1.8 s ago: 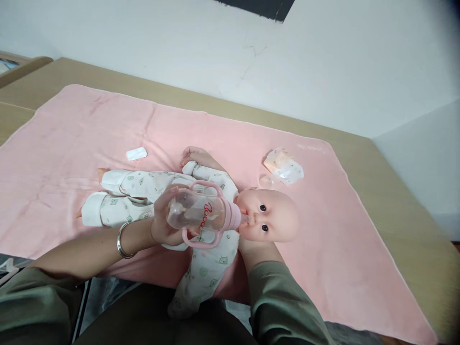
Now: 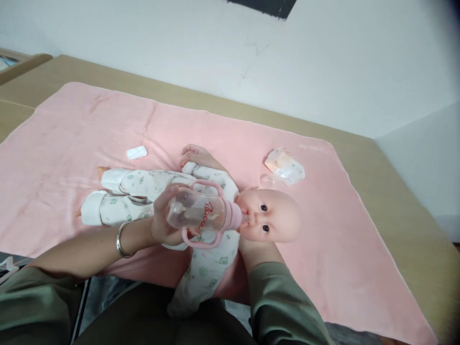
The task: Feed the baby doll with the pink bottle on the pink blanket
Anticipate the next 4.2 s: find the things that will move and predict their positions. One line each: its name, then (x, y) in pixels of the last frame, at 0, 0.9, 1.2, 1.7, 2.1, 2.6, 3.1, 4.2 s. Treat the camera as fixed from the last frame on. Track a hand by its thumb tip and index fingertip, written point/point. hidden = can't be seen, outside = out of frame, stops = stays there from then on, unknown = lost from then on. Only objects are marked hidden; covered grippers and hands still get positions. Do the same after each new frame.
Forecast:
right hand: (187, 158)/(186, 156) (203, 179)/(185, 159) (209, 197)/(195, 174) (217, 183)/(196, 163) unknown

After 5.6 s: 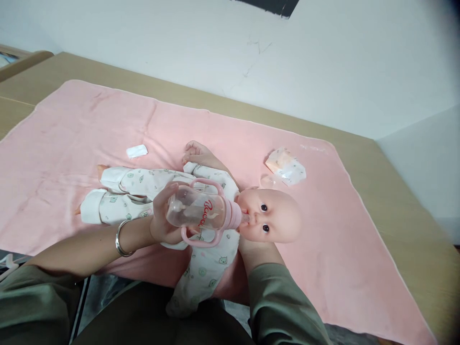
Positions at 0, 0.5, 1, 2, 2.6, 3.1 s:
right hand: (184, 160)/(187, 154) (185, 160)/(186, 154) (183, 158)/(187, 155) (215, 206)/(199, 189) (203, 172)/(189, 157) (194, 181)/(178, 165)

